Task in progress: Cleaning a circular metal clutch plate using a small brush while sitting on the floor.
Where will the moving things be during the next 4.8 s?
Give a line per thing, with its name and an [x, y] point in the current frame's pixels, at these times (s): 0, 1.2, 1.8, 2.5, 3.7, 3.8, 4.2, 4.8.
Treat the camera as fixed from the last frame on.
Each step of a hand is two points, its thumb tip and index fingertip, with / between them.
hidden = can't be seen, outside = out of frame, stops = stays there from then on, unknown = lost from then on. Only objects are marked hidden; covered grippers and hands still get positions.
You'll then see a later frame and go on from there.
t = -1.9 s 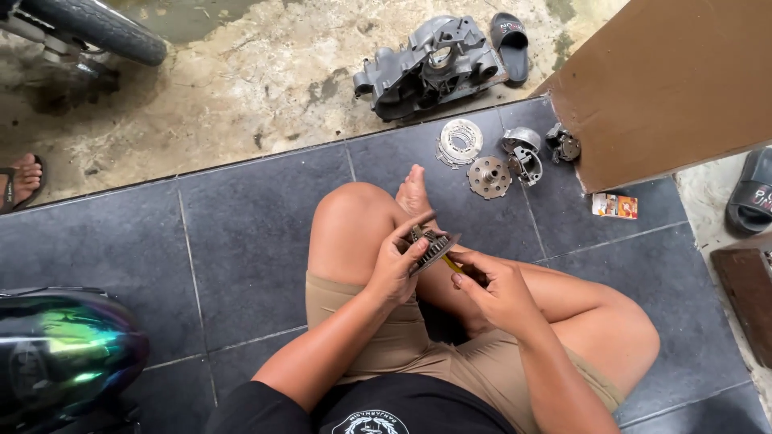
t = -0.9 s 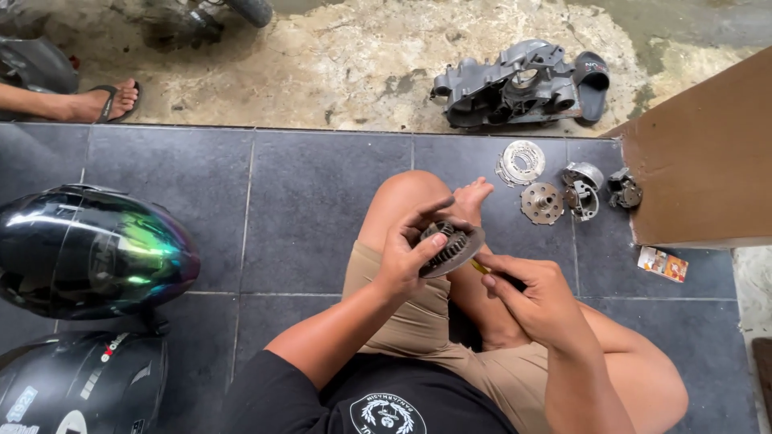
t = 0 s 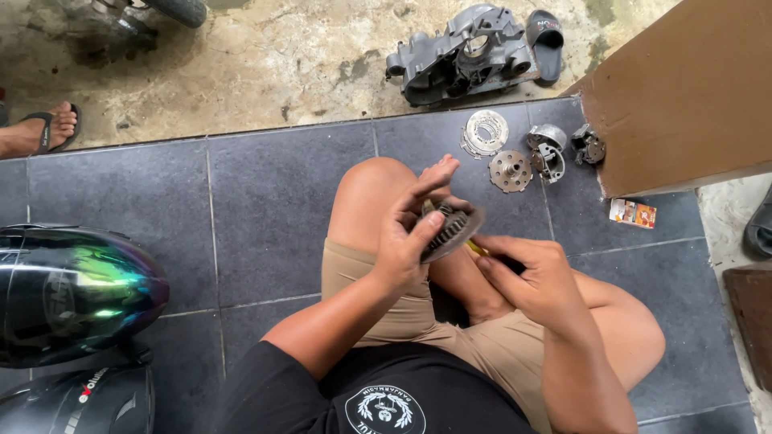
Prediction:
round metal clutch plate with gear hub: [449, 229] [442, 220] [421, 216] [435, 212] [459, 224] [470, 228] [470, 228] [490, 218]
small yellow-handled brush: [476, 248] [470, 238] [450, 230] [468, 233] [483, 269] [482, 271] [477, 277] [499, 240]
left hand: [435, 213]/[441, 176] [417, 211]/[433, 179] [404, 217]/[413, 199] [420, 205]/[437, 175] [445, 219]/[470, 200] [451, 222]/[474, 203] [455, 215]/[482, 199] [493, 218]/[501, 203]
right hand: [483, 263]/[473, 248] [479, 249]/[467, 230] [466, 248]/[452, 229] [483, 254]/[473, 231] [492, 258]/[484, 244] [488, 252]/[477, 233] [486, 266]/[474, 255] [494, 252]/[497, 238]

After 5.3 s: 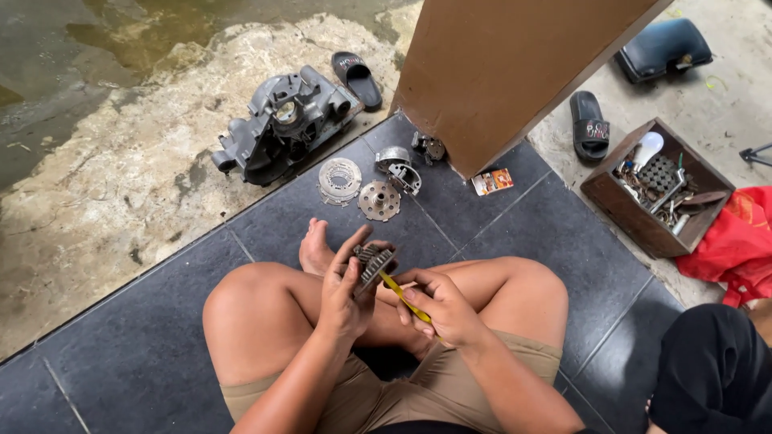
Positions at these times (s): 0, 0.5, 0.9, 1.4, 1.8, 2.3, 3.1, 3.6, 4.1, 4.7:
round metal clutch plate with gear hub: [374, 264] [354, 259] [434, 242] [420, 257] [384, 249] [378, 247] [403, 259] [401, 261] [405, 267] [391, 253]
small yellow-handled brush: [402, 294] [427, 299] outside [653, 235] [454, 267] [402, 272] [419, 300] [417, 282] [425, 304] [421, 296]
left hand: [351, 258]/[365, 230] [332, 252]/[342, 226] [411, 229]/[426, 219] [384, 231]/[398, 221] [366, 230]/[380, 224] [367, 240]/[382, 221] [399, 262]/[414, 236] [389, 254]/[414, 241] [392, 265]/[422, 250] [379, 247]/[411, 234]
right hand: [410, 293]/[393, 286] [449, 301]/[439, 287] outside unknown

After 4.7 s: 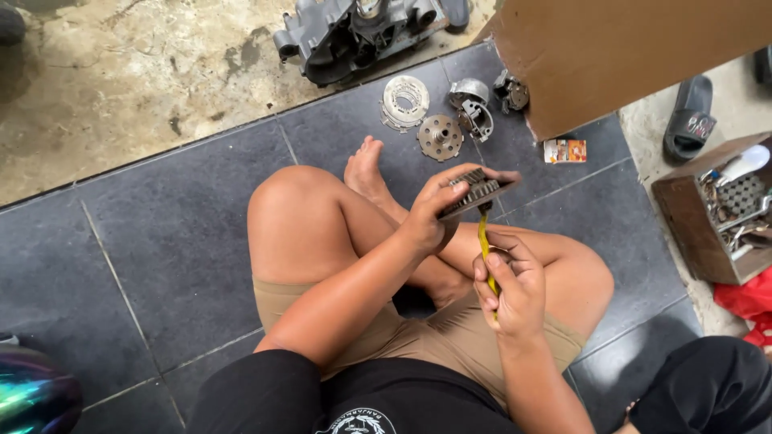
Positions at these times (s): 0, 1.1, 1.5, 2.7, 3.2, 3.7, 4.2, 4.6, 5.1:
round metal clutch plate with gear hub: [475, 194] [474, 200] [479, 213] [479, 231] [487, 244] [491, 232] [491, 219] [488, 212] [494, 216]
small yellow-handled brush: [485, 245] [494, 239] [476, 196] [478, 211] [481, 230] [481, 215] [482, 214] [479, 211] [486, 211]
left hand: [467, 185]/[502, 177] [488, 215]/[485, 177] [490, 228]/[493, 189] [483, 252]/[499, 213] [489, 266]/[506, 224] [495, 256]/[504, 213] [507, 243]/[503, 199] [506, 236]/[498, 193] [509, 233]/[499, 195]
right hand: [494, 253]/[489, 235] [486, 239]/[488, 235] [495, 240]/[494, 242] [492, 261]/[493, 270] [481, 239]/[476, 235] [476, 246]/[482, 230] [493, 228]/[491, 223] [484, 228]/[485, 223] [483, 225]/[482, 223]

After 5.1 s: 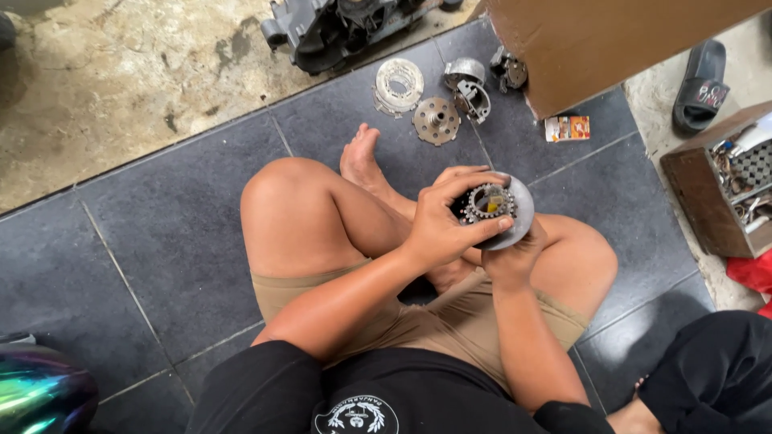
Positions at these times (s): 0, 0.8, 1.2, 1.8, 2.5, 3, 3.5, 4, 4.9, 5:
round metal clutch plate with gear hub: [496, 210] [484, 203] [485, 205] [482, 201] [479, 198] [485, 197] [473, 190] [480, 193] [488, 195] [489, 187]
small yellow-handled brush: [491, 205] [480, 198] [480, 202] [475, 196] [471, 189] [475, 187] [465, 178] [466, 182] [470, 189] [468, 178]
left hand: [512, 226]/[501, 188] [505, 215]/[491, 181] [506, 216]/[494, 183] [501, 211]/[488, 178] [500, 205]/[486, 173] [502, 204]/[486, 173] [494, 197]/[470, 170] [501, 200]/[474, 175] [504, 202]/[485, 170] [502, 200]/[484, 168]
right hand: [487, 219]/[487, 217] [475, 223]/[476, 230] [476, 223]/[477, 235] [471, 217]/[477, 228] [470, 221]/[473, 230] [481, 214]/[484, 215] [475, 212]/[478, 214] [469, 214]/[465, 220] [482, 213]/[481, 222] [483, 211]/[481, 221]

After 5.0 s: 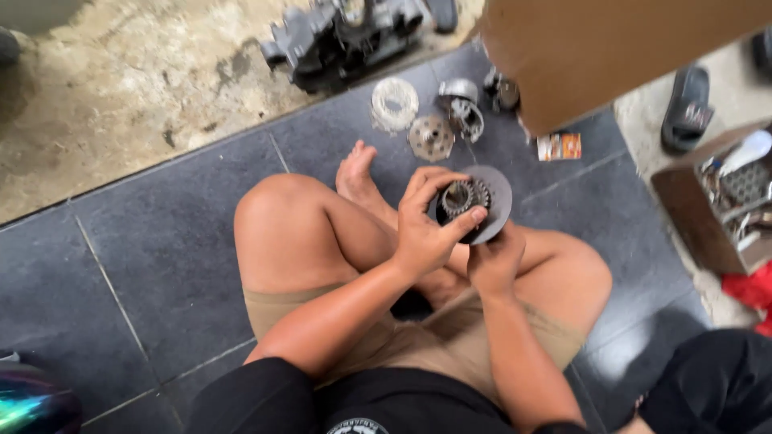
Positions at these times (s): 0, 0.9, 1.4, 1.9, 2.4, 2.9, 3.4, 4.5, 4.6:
round metal clutch plate with gear hub: [472, 203] [472, 214] [476, 213] [474, 209] [469, 203] [462, 195] [480, 212] stops
small yellow-handled brush: [456, 193] [465, 205] [467, 206] [466, 205] [460, 203] [466, 206] [471, 209] stops
left hand: [485, 216]/[467, 184] [483, 218]/[468, 187] [492, 222]/[475, 189] [492, 216]/[472, 185] [490, 212]/[467, 182] [481, 202]/[456, 175] [491, 226]/[480, 190] stops
right hand: [472, 225]/[470, 235] [475, 227]/[471, 248] [481, 229]/[470, 253] [483, 229]/[471, 253] [476, 225]/[466, 252] [496, 220]/[483, 231] [486, 226]/[476, 250] [483, 231]/[471, 256] [482, 232]/[470, 256]

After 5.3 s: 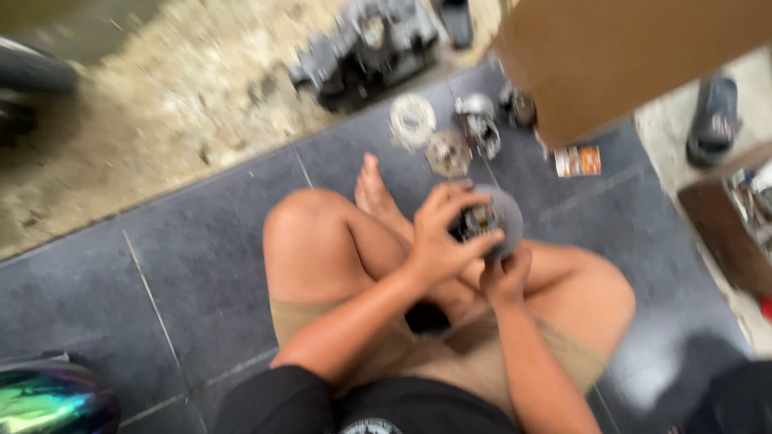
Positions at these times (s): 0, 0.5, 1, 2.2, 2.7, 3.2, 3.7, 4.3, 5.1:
round metal clutch plate with gear hub: [485, 221] [445, 189] [441, 197] [449, 213] [439, 212] [440, 212] [438, 209] [443, 212] [450, 208]
small yellow-handled brush: [481, 217] [484, 220] [497, 217] [480, 202] [456, 204] [473, 205] [469, 225] [440, 233] [449, 204]
left hand: [500, 226]/[485, 192] [421, 178]/[431, 173] [413, 177]/[453, 171] [422, 177]/[452, 170] [429, 195]/[446, 200] [437, 200]/[447, 198] [441, 201]/[444, 192] [453, 205]/[447, 188] [467, 219]/[451, 193]
right hand: [496, 237]/[487, 257] [484, 233]/[474, 227] [501, 231]/[495, 219] [486, 216]/[483, 211] [464, 223]/[466, 215] [476, 224]/[477, 215] [481, 243]/[471, 219] [462, 249]/[452, 226] [459, 221]/[453, 201]

